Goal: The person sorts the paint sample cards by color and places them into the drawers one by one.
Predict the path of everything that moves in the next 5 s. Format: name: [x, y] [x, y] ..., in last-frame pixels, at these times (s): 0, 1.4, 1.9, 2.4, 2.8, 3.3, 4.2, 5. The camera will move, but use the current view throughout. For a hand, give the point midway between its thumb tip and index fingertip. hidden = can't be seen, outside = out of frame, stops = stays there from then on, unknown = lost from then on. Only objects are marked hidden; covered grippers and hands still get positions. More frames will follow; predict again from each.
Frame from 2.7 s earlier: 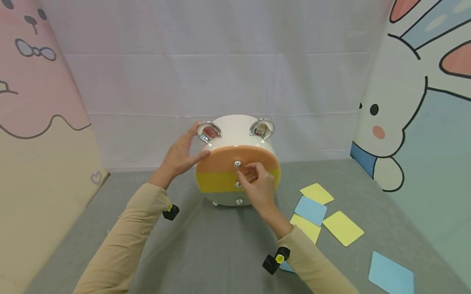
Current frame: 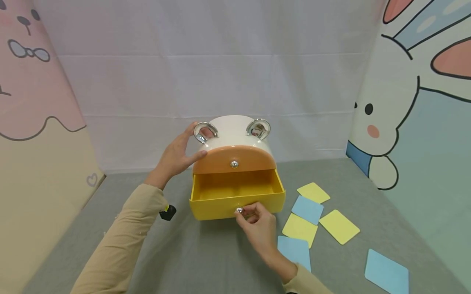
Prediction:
blue paint sample card: [294, 252] [294, 252] [294, 252] [294, 252] [294, 252] [294, 251] [310, 215] [280, 177]
right hand: [237, 213] [236, 222] [246, 236] [285, 241] [297, 251] [296, 256] [314, 219] [285, 180]

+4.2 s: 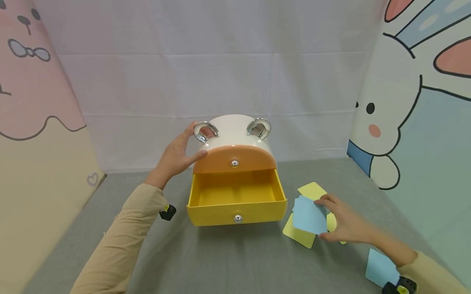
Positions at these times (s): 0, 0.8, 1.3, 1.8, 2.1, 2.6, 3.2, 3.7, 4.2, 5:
blue paint sample card: [310, 216] [280, 177] [244, 185] [228, 188] [226, 190] [226, 199] stops
blue paint sample card: [298, 203] [298, 203] [298, 203] [298, 203] [298, 203] [298, 203] [298, 203] [298, 203] [298, 203] [307, 209]
right hand: [314, 219] [286, 180] [251, 187] [235, 191] [233, 192] [234, 192] [261, 183] [301, 189] [314, 209] [313, 214]

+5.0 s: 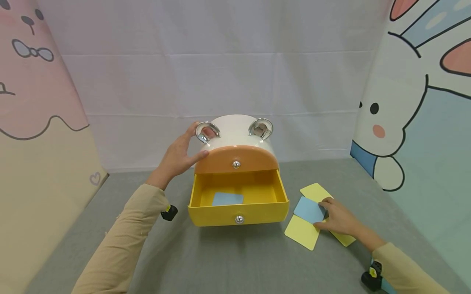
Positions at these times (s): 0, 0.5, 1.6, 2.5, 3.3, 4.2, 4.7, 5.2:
blue paint sample card: [309, 211] [315, 196] [287, 176] [250, 184] [247, 197] stops
blue paint sample card: [387, 284] [387, 284] [387, 284] [387, 284] [387, 284] [387, 284] [387, 284] [380, 266]
right hand: [315, 215] [320, 200] [295, 178] [258, 186] [256, 187] [329, 208] [367, 251] [385, 274]

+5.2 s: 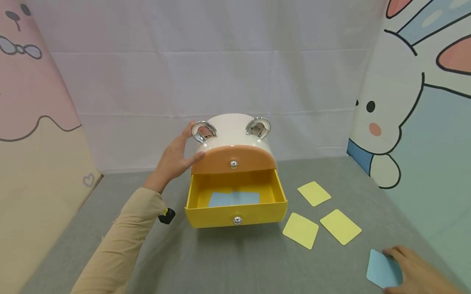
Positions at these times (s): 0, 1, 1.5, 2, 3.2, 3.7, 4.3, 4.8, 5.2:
blue paint sample card: [384, 270] [383, 272] [373, 259] [361, 244] [275, 172] [259, 188] [259, 195] stops

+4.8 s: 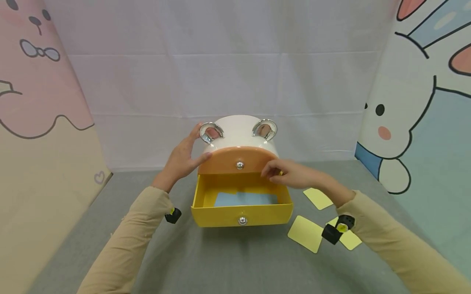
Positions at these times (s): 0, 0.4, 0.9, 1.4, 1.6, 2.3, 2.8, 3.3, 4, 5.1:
yellow drawer: [241, 207] [241, 207] [241, 207] [241, 207] [241, 206] [241, 202] [240, 191] [240, 183] stops
right hand: [266, 179] [272, 178] [258, 215] [244, 224] [241, 222] [241, 217] [239, 203] [239, 191] [240, 191] [240, 203]

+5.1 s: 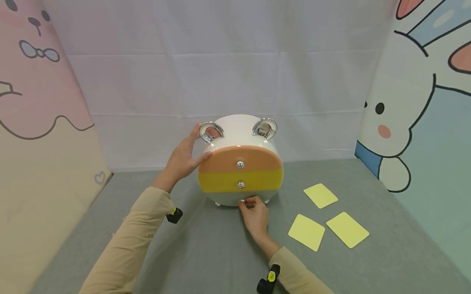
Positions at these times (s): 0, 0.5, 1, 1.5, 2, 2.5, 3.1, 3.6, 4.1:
gray-green drawer: [239, 198] [241, 201] [242, 208] [243, 213] stops
right hand: [241, 202] [240, 208] [242, 223] [242, 229] [241, 234] [242, 234] [253, 231] [288, 224] [308, 231]

